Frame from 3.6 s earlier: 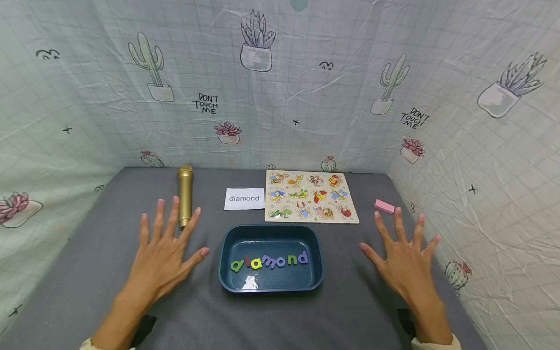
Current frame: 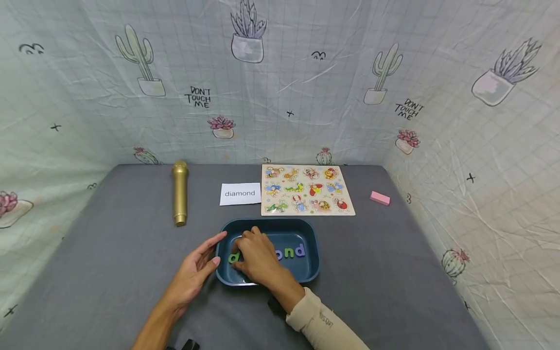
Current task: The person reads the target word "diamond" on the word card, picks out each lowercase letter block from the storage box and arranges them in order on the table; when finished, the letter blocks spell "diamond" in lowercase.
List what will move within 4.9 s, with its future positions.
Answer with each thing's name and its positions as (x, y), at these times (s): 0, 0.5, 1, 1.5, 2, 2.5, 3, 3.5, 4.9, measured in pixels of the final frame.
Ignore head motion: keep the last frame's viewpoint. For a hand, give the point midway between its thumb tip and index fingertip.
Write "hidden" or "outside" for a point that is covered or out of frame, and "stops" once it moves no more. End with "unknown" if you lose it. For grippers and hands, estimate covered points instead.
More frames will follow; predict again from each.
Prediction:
green letter d block: (234, 258) (234, 249) (253, 242) (280, 233) (307, 225) (323, 227) (327, 237) (330, 242) hidden
right hand: (230, 259) (229, 250) (249, 246) (277, 236) (305, 228) (322, 230) (327, 239) (329, 245) (273, 241)

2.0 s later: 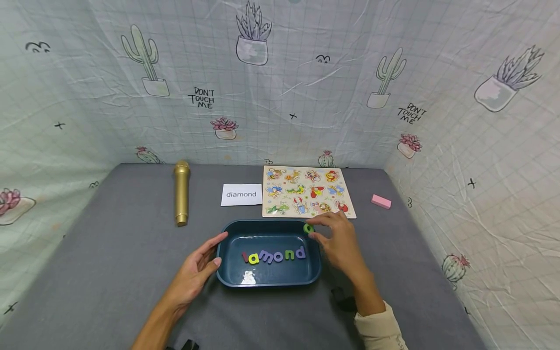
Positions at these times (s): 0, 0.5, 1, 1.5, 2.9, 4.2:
green letter d block: (309, 227) (325, 229) (328, 240) (331, 245) hidden (331, 247)
right hand: (306, 230) (323, 232) (328, 242) (330, 248) (275, 242) (239, 257)

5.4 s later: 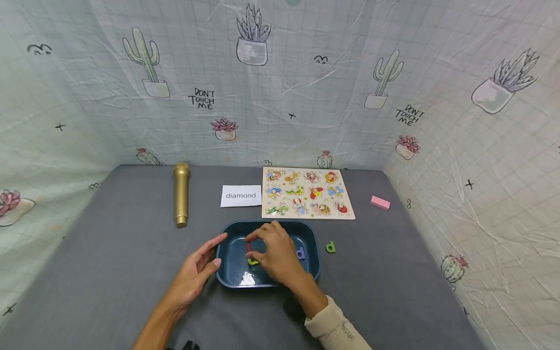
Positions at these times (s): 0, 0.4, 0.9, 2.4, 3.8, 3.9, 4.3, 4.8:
red letter i block: (248, 247) (272, 239) (314, 231) (340, 243) stops
right hand: (244, 248) (269, 241) (310, 233) (338, 244) (273, 243) (265, 246) (248, 252) (248, 260)

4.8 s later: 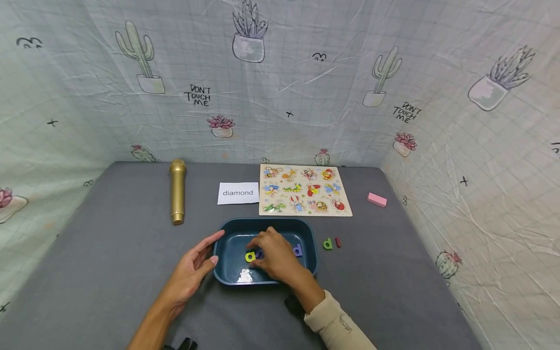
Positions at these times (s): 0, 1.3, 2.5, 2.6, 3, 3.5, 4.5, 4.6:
yellow letter a block: (250, 257) (262, 242) (341, 230) (345, 232) (350, 236) (348, 240) hidden hidden
right hand: (245, 257) (259, 245) (340, 232) (344, 234) (349, 239) (346, 243) (324, 227) (317, 229)

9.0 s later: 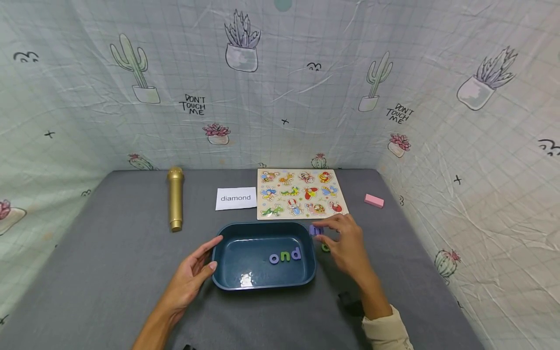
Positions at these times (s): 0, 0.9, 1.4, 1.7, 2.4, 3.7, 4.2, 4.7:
purple letter m block: (316, 230) (353, 227) (362, 234) (364, 235) (362, 239) hidden (362, 240) (362, 240)
right hand: (313, 232) (351, 230) (361, 235) (363, 236) (360, 241) (315, 236) (279, 251) (266, 257)

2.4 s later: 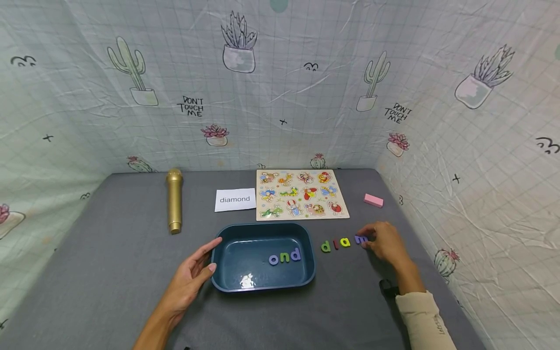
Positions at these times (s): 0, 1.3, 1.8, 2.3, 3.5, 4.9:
purple letter o block: (273, 260) (273, 260) (273, 260) (273, 260) (272, 256) (332, 230)
right hand: (359, 241) (314, 236) (278, 252) (266, 259) (268, 258) (330, 232)

